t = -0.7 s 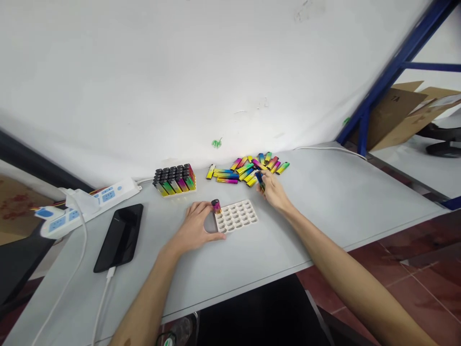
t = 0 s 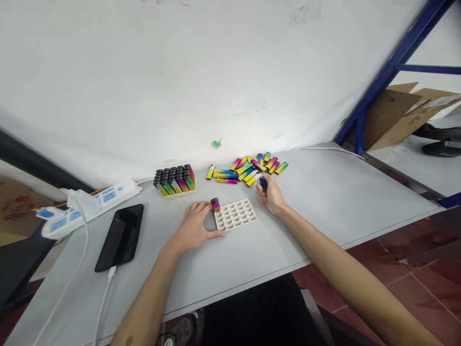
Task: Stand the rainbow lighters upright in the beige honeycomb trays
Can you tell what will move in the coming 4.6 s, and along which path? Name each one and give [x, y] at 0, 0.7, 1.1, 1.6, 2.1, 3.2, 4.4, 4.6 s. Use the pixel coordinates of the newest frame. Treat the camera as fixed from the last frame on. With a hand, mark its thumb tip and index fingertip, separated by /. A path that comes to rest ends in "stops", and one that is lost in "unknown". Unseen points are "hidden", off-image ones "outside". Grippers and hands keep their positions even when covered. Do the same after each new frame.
blue-yellow lighter: [263, 184] [253, 186] [239, 198] [231, 208] stops
silver-yellow lighter: [251, 181] [251, 181] [251, 181] [251, 181] [257, 182] [257, 183] [259, 185] [261, 185]
beige honeycomb tray: [236, 214] [236, 218] [245, 222] stops
left hand: [226, 234]/[216, 214] [227, 241]/[219, 214] [236, 246]/[227, 218] [236, 247]/[227, 218] [234, 242]/[227, 215] stops
right hand: [262, 174]/[263, 189] [253, 177]/[248, 186] [239, 199]/[240, 194] [230, 213]/[234, 210] [255, 184]/[258, 186] [256, 173]/[255, 182] [258, 176]/[260, 192] [259, 177]/[262, 191]

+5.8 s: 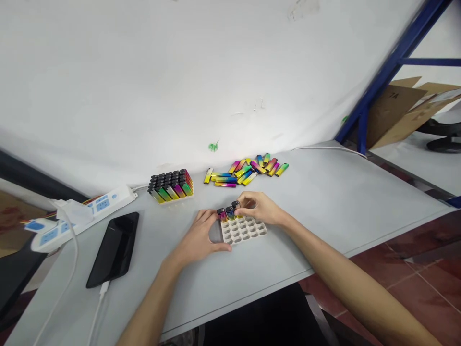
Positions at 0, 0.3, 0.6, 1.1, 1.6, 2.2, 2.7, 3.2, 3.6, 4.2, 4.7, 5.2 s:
silver-yellow lighter: [249, 179] [249, 179] [249, 179] [256, 187] [257, 184] [257, 189] [262, 189] [263, 190] [256, 189] [244, 197] [239, 201] [239, 202]
beige honeycomb tray: [243, 228] [243, 228] [243, 228] [243, 228] [243, 228] [243, 228] [243, 228] [243, 228] [243, 228] [237, 222] stops
left hand: [233, 249]/[226, 220] [232, 248]/[226, 219] [232, 247]/[225, 219] [232, 248]/[225, 221] [232, 249]/[225, 222] [232, 249]/[224, 223] [233, 249]/[225, 222] [232, 249]/[225, 222] [233, 249]/[224, 223] [227, 241]/[220, 214] stops
right hand: [235, 212]/[239, 210] [241, 202]/[240, 207] [247, 189]/[246, 184] [255, 191]/[252, 183] [253, 184]/[250, 179] [251, 182]/[253, 179] [260, 178]/[261, 194] [259, 178]/[261, 194] [256, 180]/[251, 187] [237, 205]/[242, 201] [232, 211]/[244, 208] [233, 214]/[244, 210]

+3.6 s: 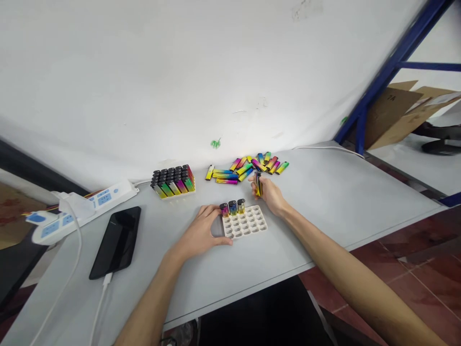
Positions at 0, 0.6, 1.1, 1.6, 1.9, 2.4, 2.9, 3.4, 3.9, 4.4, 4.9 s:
silver-yellow lighter: [258, 185] [246, 192] [241, 197] stops
blue-yellow lighter: [246, 175] [246, 175] [246, 175] [246, 175] [246, 175] [250, 181] [251, 186] [255, 186] [257, 182] [263, 184] [262, 184]
left hand: [235, 243]/[226, 218] [229, 235]/[222, 210] stops
right hand: [258, 177]/[253, 184] [240, 200]/[244, 197] [234, 207]/[245, 204] [235, 209]/[245, 206] [250, 183]/[245, 183] [253, 186]/[253, 184] [251, 191]/[247, 186] [252, 184]/[256, 184] [251, 179]/[255, 181] [261, 174]/[264, 190] [260, 174]/[263, 190]

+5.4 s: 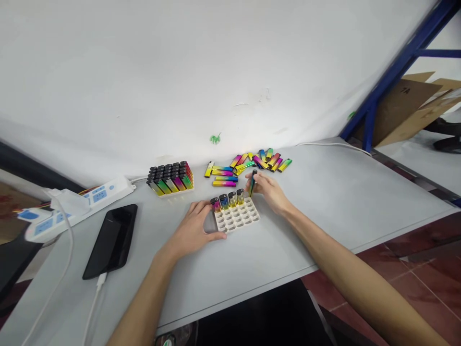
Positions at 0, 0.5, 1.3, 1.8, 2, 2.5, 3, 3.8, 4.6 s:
blue-yellow lighter: [252, 184] [246, 189] [247, 194] stops
green-yellow lighter: [285, 164] [285, 164] [288, 171] [269, 179] [272, 179] [267, 183] [274, 180] [271, 180] [219, 212]
right hand: [254, 175]/[250, 182] [244, 192]/[245, 192] [287, 173]/[289, 173] [270, 169]/[261, 182] [273, 168]/[271, 187] [263, 173]/[264, 179] [273, 169]/[275, 186] [272, 168]/[267, 186] [221, 216]/[218, 207]

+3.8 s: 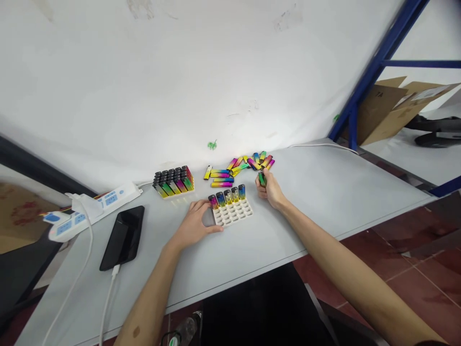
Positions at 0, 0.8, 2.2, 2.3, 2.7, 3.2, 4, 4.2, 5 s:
green-yellow lighter: [261, 179] [215, 209] stops
magenta-yellow lighter: [254, 164] [254, 164] [261, 166] [266, 168] [252, 174] [256, 177] [264, 177] [263, 178] [237, 198]
left hand: [223, 227]/[217, 207] [223, 233]/[216, 210] [217, 216]/[212, 209] stops
right hand: [262, 168]/[259, 184] [218, 212]/[215, 204] [262, 162]/[264, 165] [267, 161]/[266, 165] [253, 176]/[253, 169] [254, 169]/[254, 175] [262, 166]/[265, 182] [260, 169]/[264, 182] [236, 198]/[237, 192]

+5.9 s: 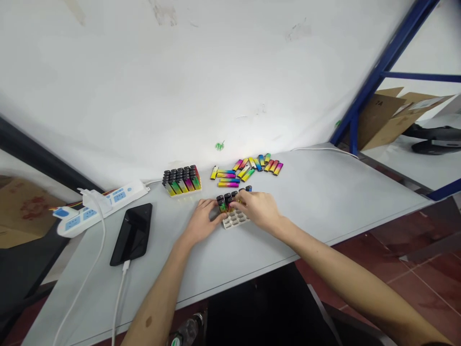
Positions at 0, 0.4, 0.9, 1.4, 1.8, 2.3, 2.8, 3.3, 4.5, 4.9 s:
magenta-yellow lighter: [278, 168] [278, 168] [284, 190] [297, 190] [283, 187] [286, 190] [284, 191] [284, 192] [238, 200] [237, 199]
left hand: [226, 213]/[221, 207] [226, 213]/[221, 207] [225, 219]/[216, 206] [223, 241]/[217, 229] [222, 241]/[217, 230] [220, 241]/[217, 231] stops
right hand: [233, 202]/[239, 201] [278, 171]/[280, 168] [284, 192]/[281, 184] [297, 189]/[289, 189] [281, 178]/[277, 181] [285, 178]/[284, 195] [284, 178]/[282, 197] [288, 178]/[281, 198] [242, 202]/[240, 199] [240, 202]/[236, 198]

